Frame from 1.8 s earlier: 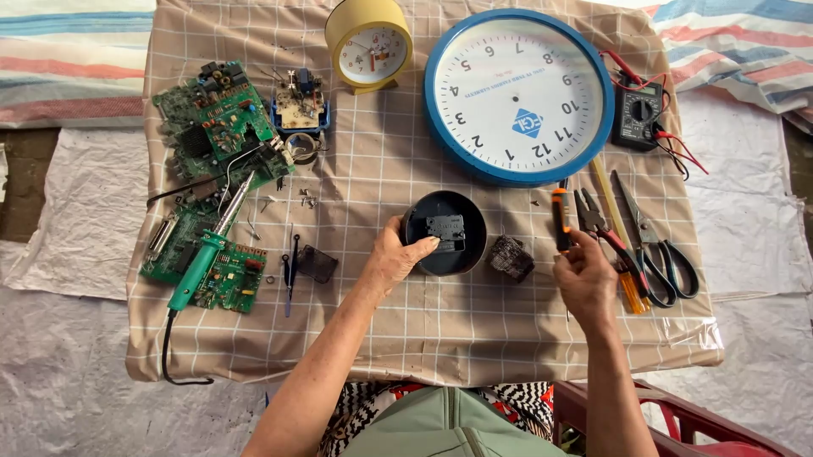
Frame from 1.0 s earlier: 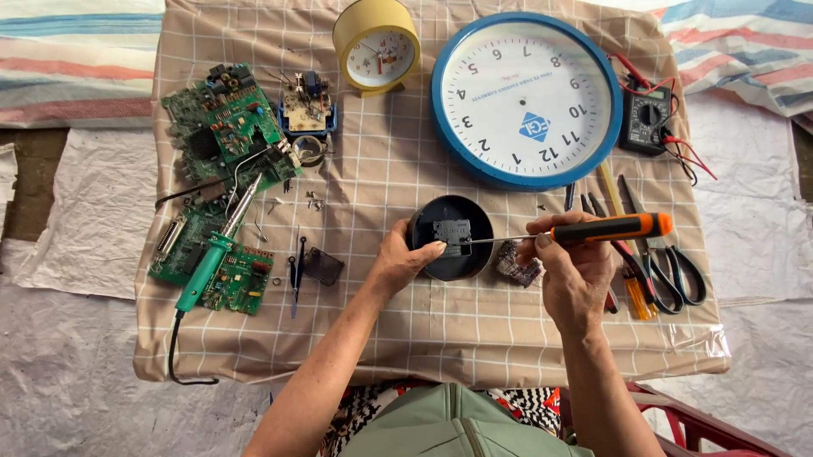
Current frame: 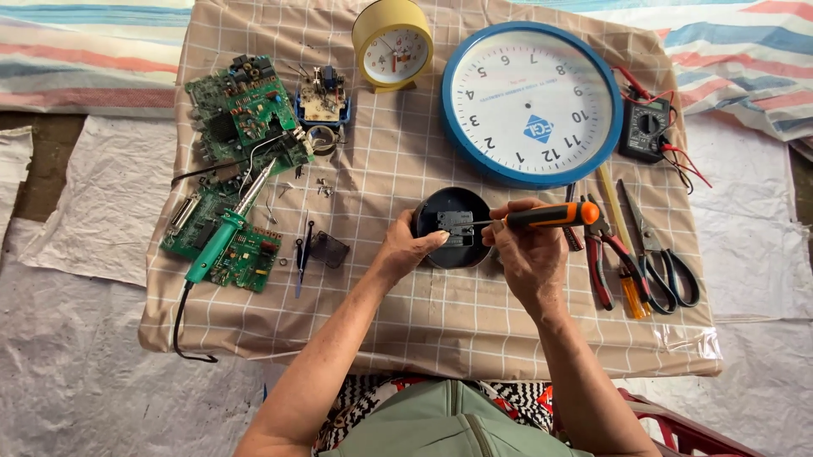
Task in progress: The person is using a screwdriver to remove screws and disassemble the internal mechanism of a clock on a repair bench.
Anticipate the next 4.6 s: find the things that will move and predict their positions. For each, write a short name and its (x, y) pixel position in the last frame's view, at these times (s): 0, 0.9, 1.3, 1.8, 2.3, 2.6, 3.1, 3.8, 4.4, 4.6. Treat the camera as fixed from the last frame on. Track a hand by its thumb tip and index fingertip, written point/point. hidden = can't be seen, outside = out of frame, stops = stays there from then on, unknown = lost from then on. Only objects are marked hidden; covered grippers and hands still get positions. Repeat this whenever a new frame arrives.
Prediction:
orange and black screwdriver: (528, 218) (534, 233) (537, 247) (543, 243) (512, 207) (515, 204) (511, 201) (501, 196) (482, 185) (476, 183)
left hand: (455, 236)/(432, 219) (455, 238)/(431, 220) (458, 239)/(432, 221) (454, 239)/(427, 211) (454, 238)/(430, 200) stops
right hand: (493, 221)/(508, 210) (499, 232)/(514, 222) (503, 243)/(519, 234) (508, 241)/(526, 232) (480, 209)/(496, 193) (483, 205)/(495, 193) (483, 204)/(507, 182) (488, 198)/(515, 165) (496, 192)/(525, 151) (506, 182)/(510, 154)

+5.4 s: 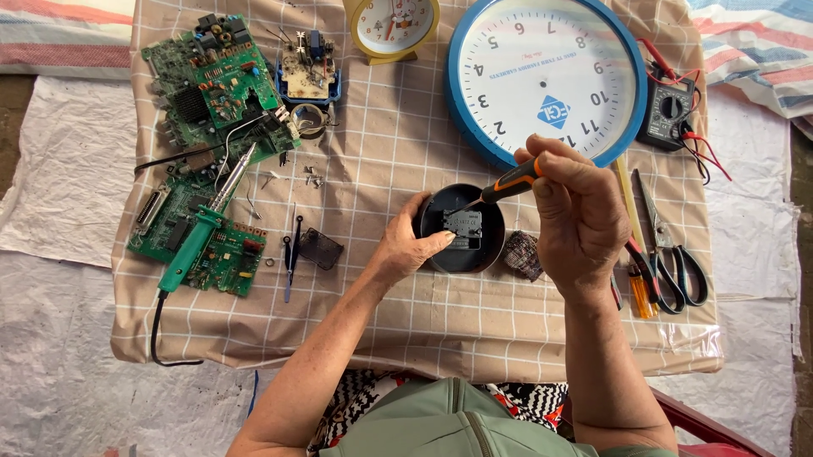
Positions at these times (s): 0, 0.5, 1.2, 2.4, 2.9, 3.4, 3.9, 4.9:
right hand: (540, 178)/(540, 158) (533, 181)/(532, 157) (533, 177)/(550, 157) (503, 205)/(508, 170) (493, 199)/(519, 162) (513, 195)/(544, 169) (529, 189)/(532, 151) (503, 192)/(534, 152)

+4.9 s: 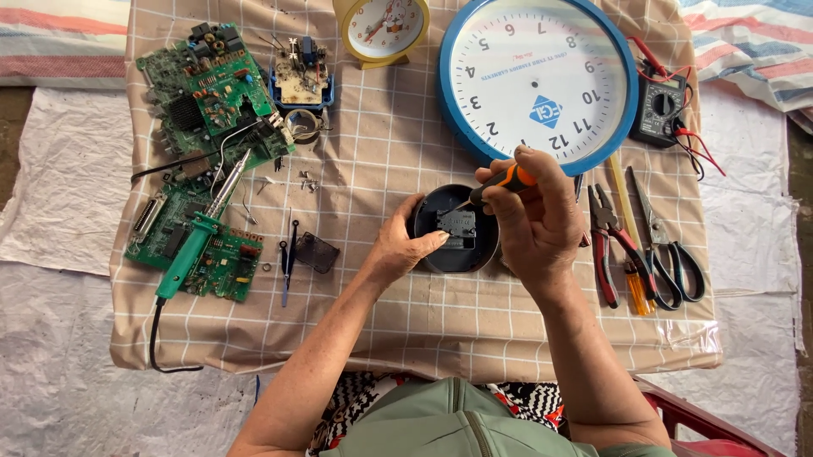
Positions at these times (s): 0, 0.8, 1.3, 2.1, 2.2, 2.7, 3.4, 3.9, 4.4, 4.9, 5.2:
orange and black screwdriver: (492, 188) (487, 193) (491, 196) (493, 201) (491, 203) (554, 237) (600, 282) (603, 284) (543, 307) (512, 319) (512, 324)
round black clock housing: (455, 228) (454, 228) (454, 229) (454, 228) (454, 229) (456, 231) (457, 237) (449, 240) (440, 267) (445, 286) (448, 289)
left hand: (456, 238)/(428, 196) (456, 237)/(428, 196) (454, 237)/(429, 196) (456, 238)/(431, 196) (457, 239)/(431, 196) (452, 243)/(428, 198) (444, 248)/(432, 196) (443, 257)/(412, 206) (432, 291)/(387, 231) (443, 311)/(397, 249) (448, 314)/(402, 252)
right hand: (492, 191)/(521, 151) (506, 194)/(505, 165) (502, 196)/(510, 174) (484, 209)/(510, 166) (481, 214)/(504, 170) (564, 245)/(598, 214) (631, 296)/(654, 269) (652, 298)/(652, 268) (521, 267)/(523, 234) (476, 298)/(478, 254) (474, 297)/(477, 262)

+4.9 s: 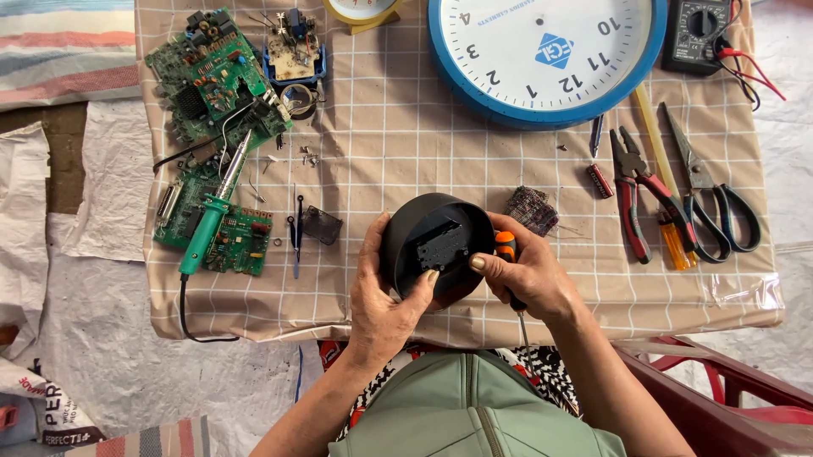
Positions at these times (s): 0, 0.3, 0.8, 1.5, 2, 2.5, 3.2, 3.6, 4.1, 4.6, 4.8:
orange and black screwdriver: (512, 279) (512, 284) (503, 286) (514, 284) (516, 284) (513, 278) (518, 258) (516, 258) (680, 258) (693, 252) (680, 266)
round black clock housing: (438, 249) (442, 253) (436, 256) (442, 257) (444, 260) (448, 247) (456, 219) stops
left hand: (432, 273)/(381, 213) (437, 276)/(386, 216) (431, 278)/(385, 217) (429, 277)/(392, 218) (429, 282)/(392, 220) (439, 265)/(401, 214) (441, 230)/(411, 187) (437, 229)/(410, 188) (404, 252)/(388, 227) (402, 257)/(394, 240) (400, 256)/(394, 240)
right hand: (471, 259)/(475, 215) (469, 258)/(474, 223) (463, 261)/(466, 232) (465, 260)/(482, 227) (464, 269)/(484, 229) (470, 254)/(484, 230) (475, 229)/(499, 214) (478, 224)/(496, 215) (641, 238)/(665, 230) (673, 245)/(689, 237) (647, 251)/(666, 247)

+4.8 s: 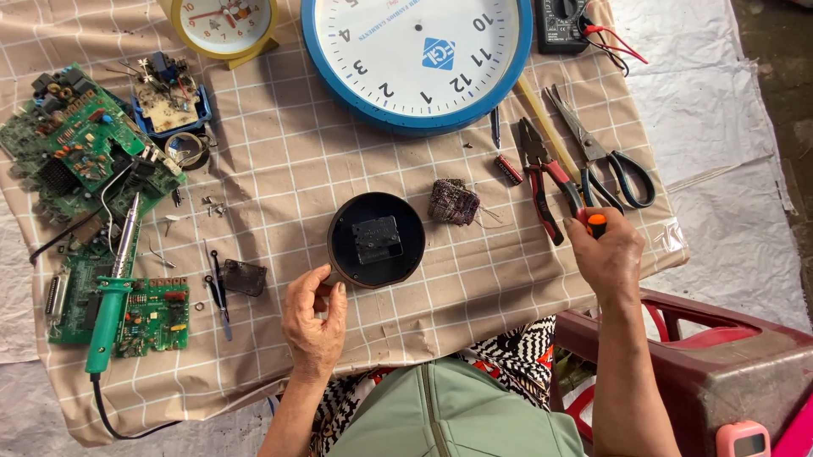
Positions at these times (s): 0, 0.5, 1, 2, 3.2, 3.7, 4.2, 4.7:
orange and black screwdriver: (597, 228) (555, 242) (595, 239) (634, 203) (538, 264) (452, 316) (437, 315) (433, 309)
small red and black battery: (508, 170) (509, 170) (486, 169) stops
left hand: (338, 286)/(326, 271) (336, 288)/(327, 273) (336, 286)/(328, 272) (341, 283)/(333, 270) (362, 312)/(367, 302) (415, 319)/(423, 315) (407, 314)/(417, 322) (406, 309)/(409, 319)
right hand: (568, 220)/(582, 213) (533, 233)/(552, 225) (574, 230)/(601, 205) (621, 194)/(625, 194) (510, 270)/(506, 269) (426, 319)/(427, 317) (415, 318)/(413, 315) (422, 311)/(413, 310)

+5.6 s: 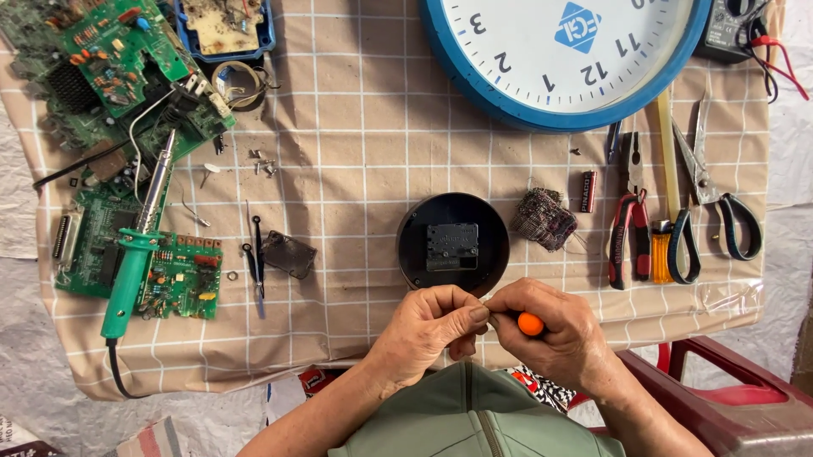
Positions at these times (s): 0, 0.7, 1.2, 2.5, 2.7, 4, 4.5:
orange and black screwdriver: (530, 325) (542, 317) (549, 317) (562, 265) stops
tiny metal screw: hidden (490, 299) (495, 300) (498, 312) (498, 314) (493, 286) (485, 254)
left hand: (483, 311)/(481, 320) (483, 306)/(479, 319) (495, 309)/(492, 311) (487, 313)/(483, 321) (494, 323)/(492, 332) (478, 314)/(479, 312) (379, 294)/(382, 286)
right hand: (498, 315)/(488, 313) (498, 314)/(491, 309) (506, 309)/(503, 304) (545, 251)/(538, 242) (513, 330)/(502, 316) (506, 287)/(499, 289) (495, 250)/(490, 249)

